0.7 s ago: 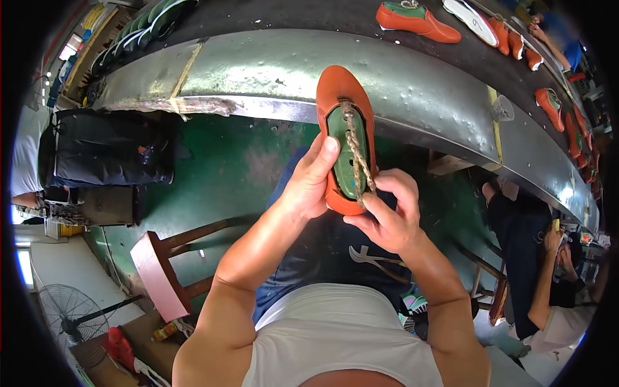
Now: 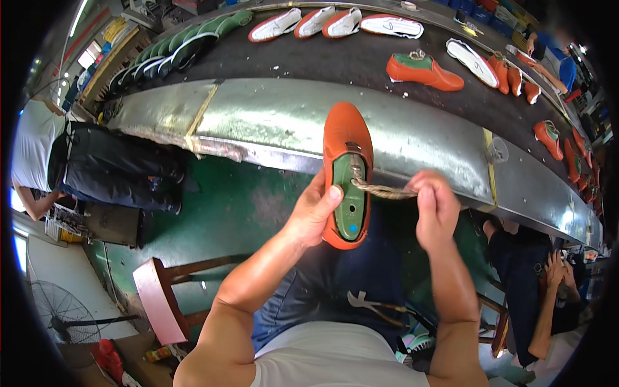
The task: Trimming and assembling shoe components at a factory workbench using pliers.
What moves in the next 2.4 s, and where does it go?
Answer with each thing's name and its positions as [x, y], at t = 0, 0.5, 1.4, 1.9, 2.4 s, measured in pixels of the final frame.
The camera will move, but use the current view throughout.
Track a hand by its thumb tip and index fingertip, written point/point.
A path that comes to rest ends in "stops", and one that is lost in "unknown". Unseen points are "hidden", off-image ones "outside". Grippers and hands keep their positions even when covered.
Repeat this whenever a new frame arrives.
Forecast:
orange shoe with green last and rope loop: [347, 175] [369, 55] [375, 62] [375, 62] hidden
orange shoe with white insole bottom: [275, 25] [275, 25] [271, 26] [319, 244] [337, 274]
left hand: [333, 184]/[346, 161] [361, 26]/[360, 43] [267, 35]/[271, 45] [308, 270]/[308, 232] [361, 250]/[362, 234]
right hand: [416, 187]/[415, 183] [412, 114]/[422, 103] [413, 122]/[422, 107] [359, 235]/[370, 203] [381, 254]/[384, 246]

